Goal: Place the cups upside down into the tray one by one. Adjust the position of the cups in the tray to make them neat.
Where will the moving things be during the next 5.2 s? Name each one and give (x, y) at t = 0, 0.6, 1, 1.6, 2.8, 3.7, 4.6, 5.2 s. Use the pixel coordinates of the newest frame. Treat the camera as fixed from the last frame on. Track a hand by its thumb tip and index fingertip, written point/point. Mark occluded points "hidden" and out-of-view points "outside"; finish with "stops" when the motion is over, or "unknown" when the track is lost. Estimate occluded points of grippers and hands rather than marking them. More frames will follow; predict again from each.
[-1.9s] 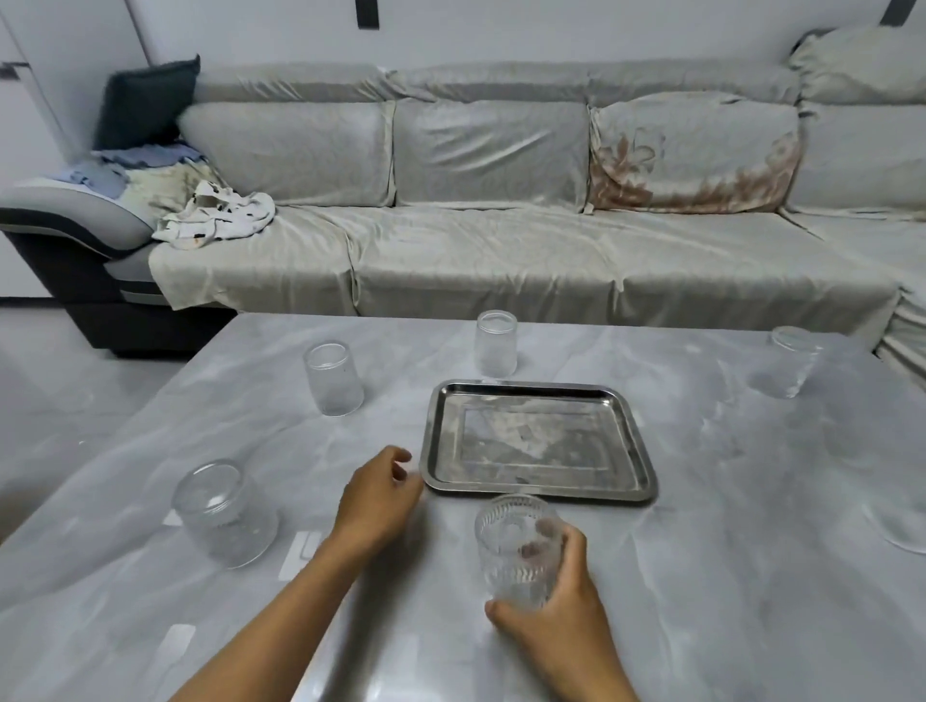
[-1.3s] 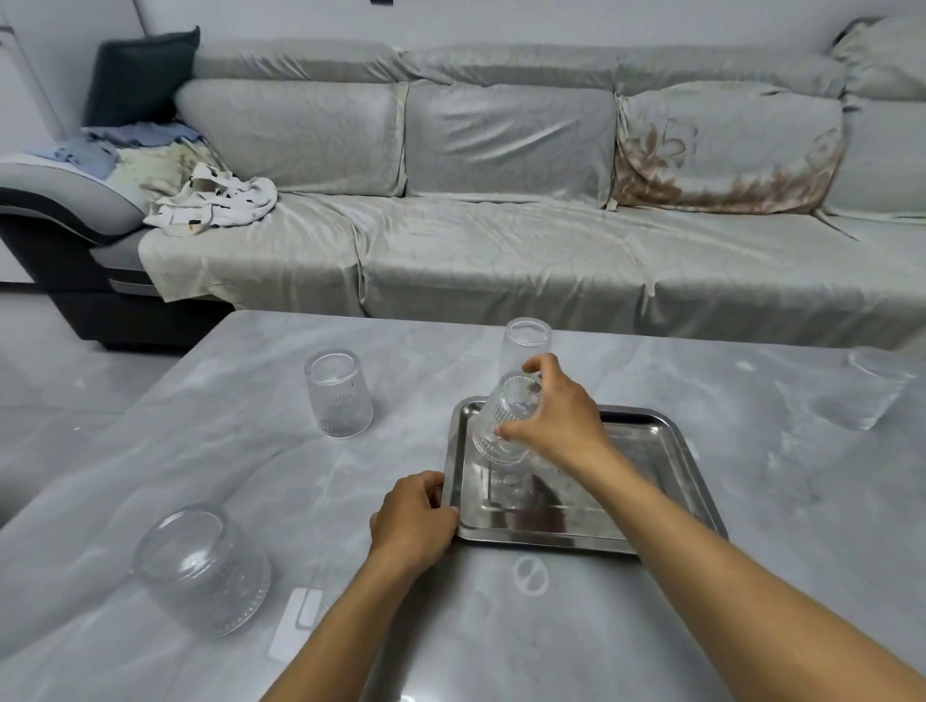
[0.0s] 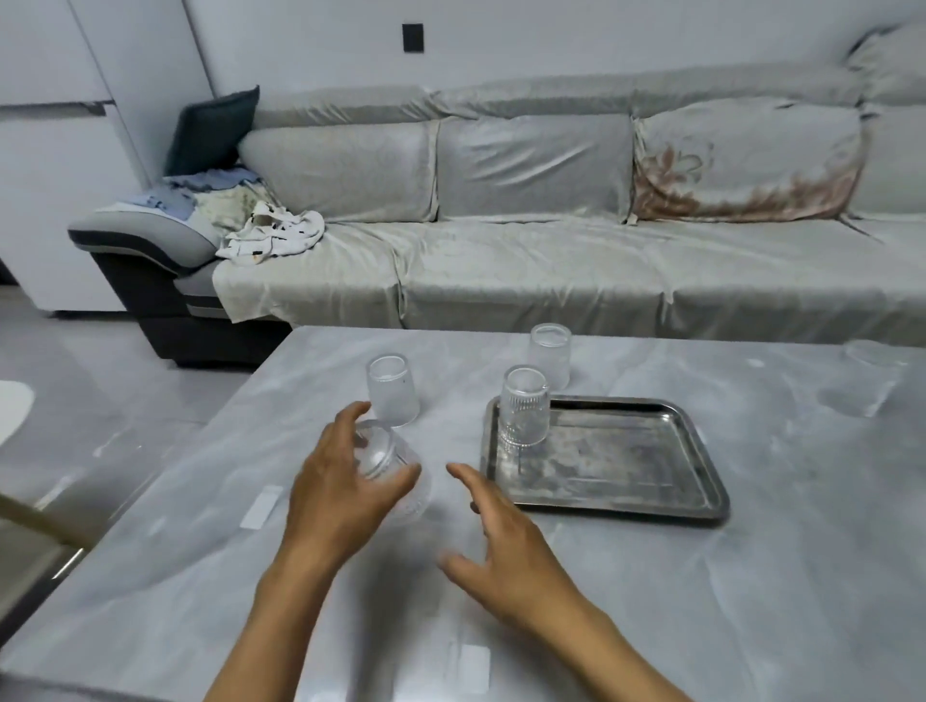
clear ribbed glass cup: (388, 469) (601, 408) (574, 405) stops
clear ribbed glass cup: (392, 389) (392, 389) (392, 389) (401, 376) (634, 405) stops
clear ribbed glass cup: outside outside outside outside outside outside (536, 430) (526, 449)
left hand: (431, 472)/(386, 406) (494, 474)/(494, 459) (482, 459)/(481, 442) (437, 370)/(394, 353) (491, 480)/(498, 466) (576, 514)/(578, 467) (569, 461)/(532, 416) (528, 425)/(506, 385)
right hand: (440, 547)/(451, 456) (577, 435)/(608, 393) (560, 436)/(590, 393) (564, 458)/(563, 423) (613, 426)/(644, 385) outside (577, 444)/(577, 418) (578, 391)/(574, 373)

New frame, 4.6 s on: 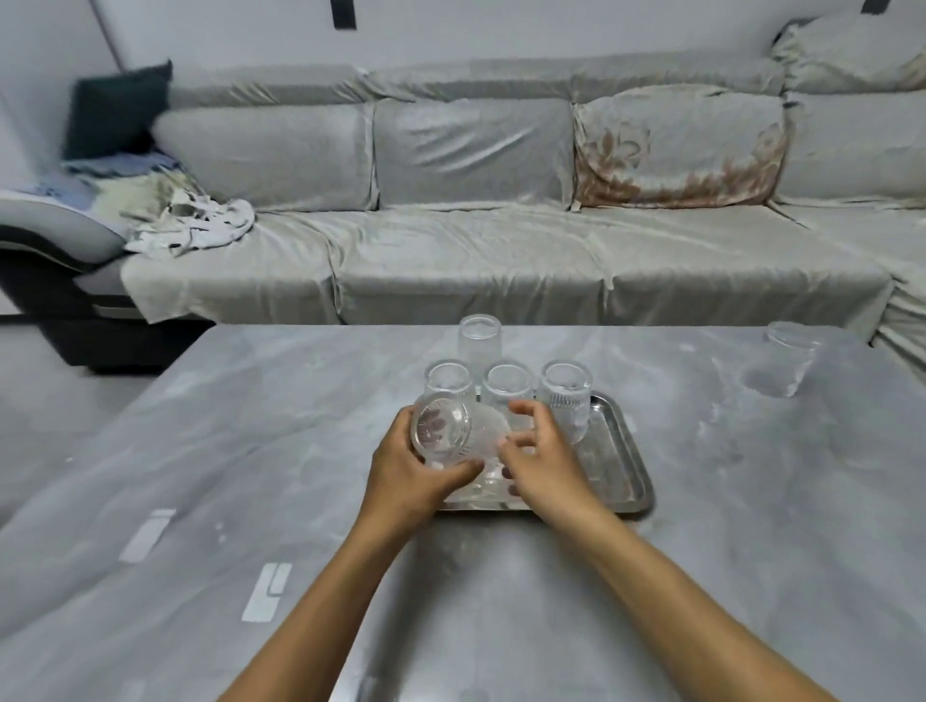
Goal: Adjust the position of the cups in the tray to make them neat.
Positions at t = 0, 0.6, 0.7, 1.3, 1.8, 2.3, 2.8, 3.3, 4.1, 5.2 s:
clear ribbed glass cup: (459, 431) (446, 452) (443, 450) (443, 450) (455, 450) (452, 447) (443, 446) (443, 446) (443, 446) (447, 452)
clear ribbed glass cup: (479, 343) (479, 343) (479, 343) (478, 322) (540, 423) (512, 448) stops
clear ribbed glass cup: (786, 359) (786, 359) (786, 359) (786, 359) (786, 359) (786, 359) (786, 359) (786, 359) (721, 371) (576, 449)
left hand: (483, 466)/(447, 418) (443, 428)/(422, 385) (395, 393)/(389, 378) (409, 388)/(407, 376) (455, 448)/(461, 432) (462, 445)/(463, 424) (715, 502)/(703, 438) (749, 525)/(731, 438) (614, 471)/(611, 452) (423, 492)/(431, 398)
right hand: (495, 446)/(497, 417) (499, 388)/(495, 368) (491, 349)/(493, 326) (462, 333)/(486, 290) (511, 433)/(540, 374) (495, 459)/(512, 396) (757, 401)/(772, 374) (776, 350)/(842, 283) (685, 381)/(740, 326) (606, 488)/(577, 395)

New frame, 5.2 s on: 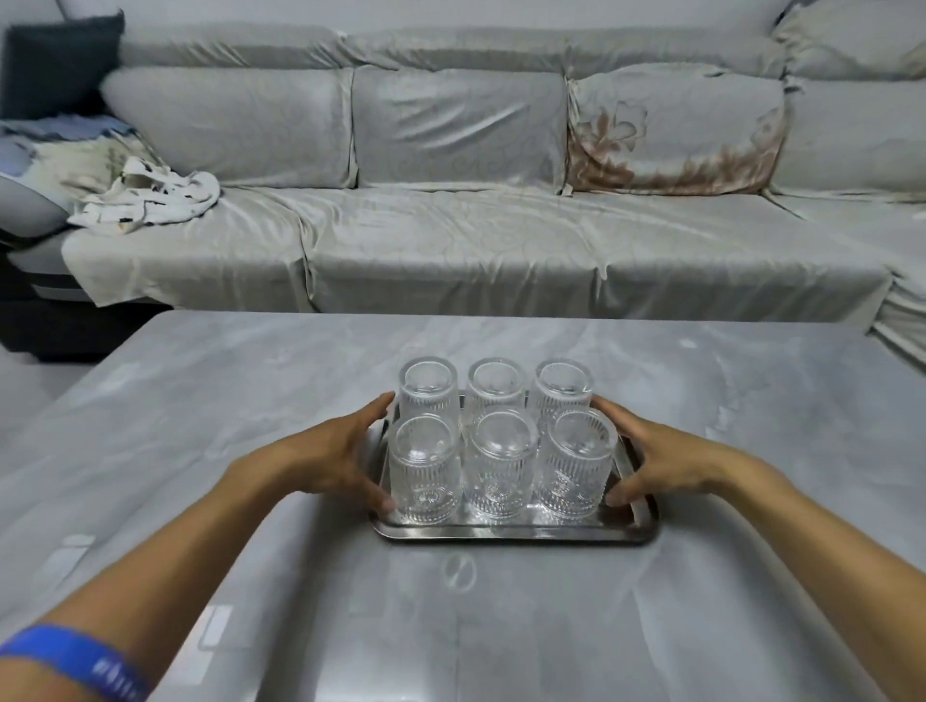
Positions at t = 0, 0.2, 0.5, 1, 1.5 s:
left hand: (395, 518)/(408, 402) (404, 510)/(418, 401) (404, 507)/(410, 400) (416, 415)/(427, 364) (449, 402)/(449, 364)
right hand: (609, 511)/(575, 400) (596, 510)/(572, 396) (597, 509)/(572, 395) (512, 419)/(503, 365) (562, 398)/(547, 361)

